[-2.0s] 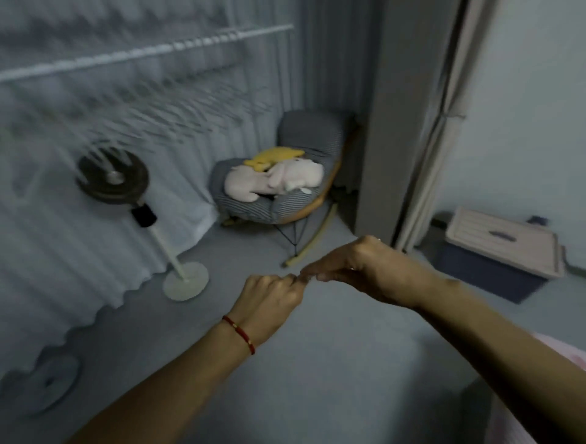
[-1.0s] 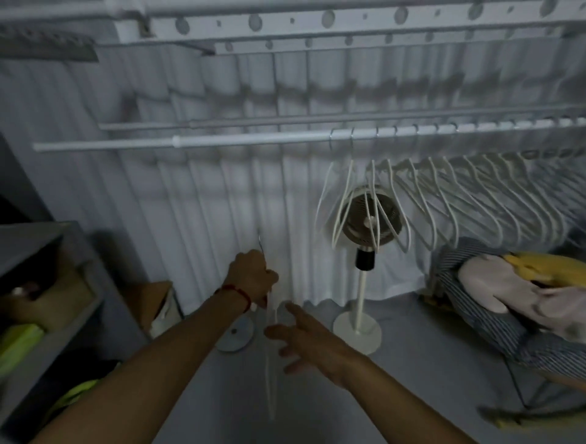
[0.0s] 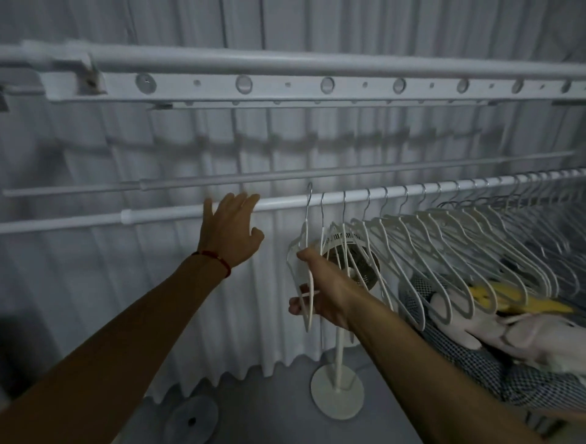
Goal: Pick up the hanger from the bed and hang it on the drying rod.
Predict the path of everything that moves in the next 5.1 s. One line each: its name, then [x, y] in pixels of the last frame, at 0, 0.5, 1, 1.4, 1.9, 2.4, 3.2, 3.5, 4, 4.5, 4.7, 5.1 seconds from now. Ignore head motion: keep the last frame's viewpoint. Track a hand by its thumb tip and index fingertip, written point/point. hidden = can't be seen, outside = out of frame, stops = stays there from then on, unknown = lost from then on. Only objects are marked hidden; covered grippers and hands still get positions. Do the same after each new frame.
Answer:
white plastic hanger: [305, 270] [302, 279] [311, 276] [319, 275] stops
white plastic hanger: hidden hidden hidden hidden hidden hidden hidden hidden hidden outside outside [313, 417]
left hand: [255, 232]/[253, 200] [251, 234]/[253, 201] [277, 265]/[275, 229] outside unknown
right hand: [297, 252]/[295, 265] [288, 269]/[294, 277] [302, 302]/[307, 312] outside unknown

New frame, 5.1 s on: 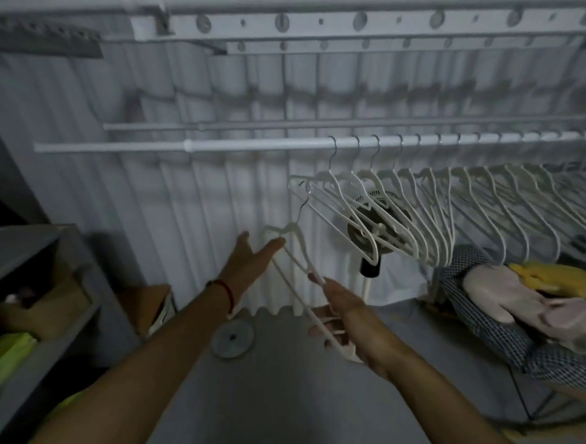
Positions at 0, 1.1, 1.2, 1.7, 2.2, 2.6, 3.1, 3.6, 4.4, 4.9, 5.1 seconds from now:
white plastic hanger: [307, 284] [303, 207] [305, 208] [376, 194] hidden hidden hidden hidden hidden hidden hidden
left hand: [285, 234]/[254, 231] [271, 164]/[271, 133] [277, 166]/[276, 136] [456, 225]/[467, 199] outside outside outside outside outside outside outside
right hand: [327, 281]/[310, 281] [320, 216]/[315, 229] [320, 225]/[318, 237] [470, 295]/[457, 289] outside outside outside outside outside stops

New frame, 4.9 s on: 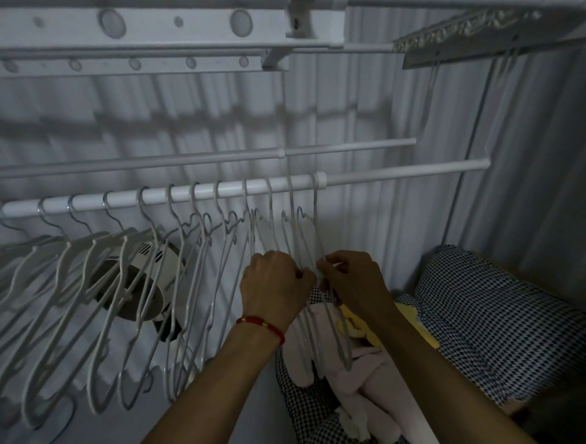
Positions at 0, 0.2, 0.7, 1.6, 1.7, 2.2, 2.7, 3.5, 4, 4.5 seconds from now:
left hand: [306, 262]/[291, 283] [308, 261]/[292, 282] [293, 270]/[283, 286] [320, 352]/[316, 340] [347, 354]/[336, 337] [344, 338]/[348, 340] [332, 346]/[342, 364] [332, 346]/[336, 362] [330, 347]/[335, 358] [331, 362]/[323, 343]
right hand: [322, 259]/[319, 269] [321, 258]/[318, 269] [324, 263]/[323, 265] [350, 322]/[353, 309] [352, 331]/[351, 322] [356, 338]/[346, 343] [355, 343]/[348, 350] [354, 346]/[348, 349] [355, 346]/[348, 346] [361, 345]/[369, 327]

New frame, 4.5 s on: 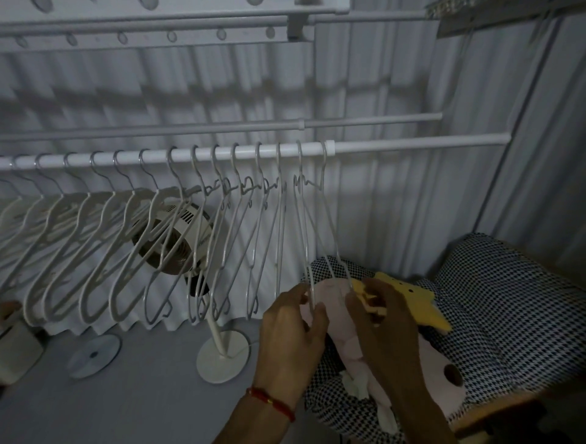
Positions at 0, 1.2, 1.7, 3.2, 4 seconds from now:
left hand: [322, 302]/[317, 287] [271, 293]/[267, 301] [274, 294]/[269, 300] [277, 298]/[270, 300] [241, 294]/[231, 288]
right hand: [352, 294]/[363, 283] [299, 307]/[301, 316] [292, 306]/[299, 314] [294, 304]/[302, 316] [262, 285]/[272, 287]

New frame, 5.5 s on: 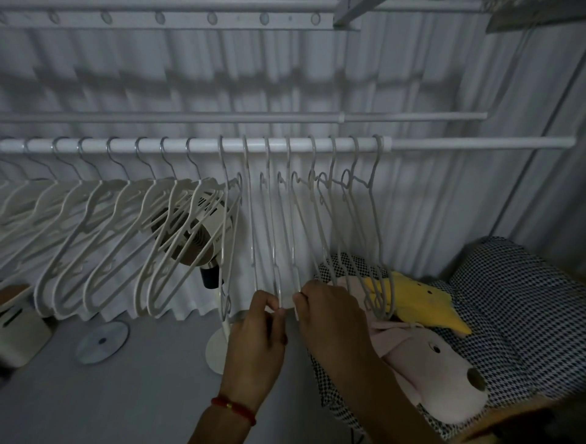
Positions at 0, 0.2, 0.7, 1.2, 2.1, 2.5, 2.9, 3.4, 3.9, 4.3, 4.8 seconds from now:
left hand: [284, 308]/[282, 313] [280, 309]/[279, 312] [277, 309]/[276, 316] [278, 309]/[278, 317] [282, 316]/[278, 311] [225, 309]/[219, 303] [234, 305]/[215, 282] [238, 300]/[224, 281] [230, 301]/[224, 311] [232, 301]/[225, 318] [231, 302]/[225, 320]
right hand: [299, 282]/[304, 296] [299, 284]/[305, 300] [303, 283]/[306, 300] [303, 284]/[307, 300] [306, 292]/[312, 314] [267, 302]/[272, 302] [235, 289]/[249, 281] [250, 284]/[255, 288] [261, 281]/[262, 286] [258, 290]/[261, 295] [264, 293]/[262, 301]

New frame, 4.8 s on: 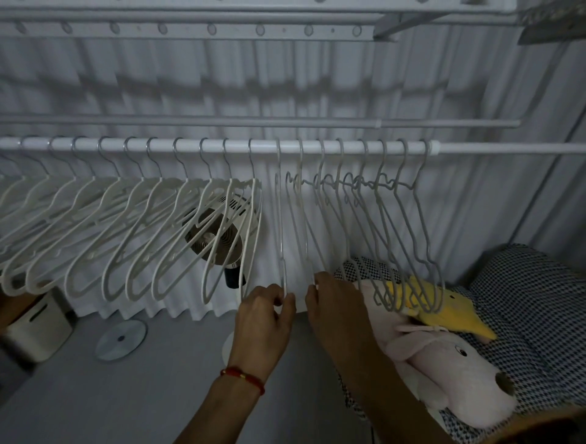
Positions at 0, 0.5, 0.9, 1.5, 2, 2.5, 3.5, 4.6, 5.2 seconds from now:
left hand: [289, 294]/[284, 310] [292, 293]/[285, 308] [291, 293]/[284, 294] [211, 282]/[204, 264] [224, 286]/[222, 275] [226, 287]/[228, 280] [178, 290]/[177, 276] [135, 278]/[125, 261] [130, 264]/[111, 248]
right hand: [317, 286]/[317, 294] [311, 297]/[315, 302] [315, 283]/[318, 286] [243, 281]/[253, 272] [247, 281]/[257, 281] [244, 322]/[249, 313] [229, 283]/[239, 271] [138, 273]/[147, 271] [166, 285]/[179, 265]

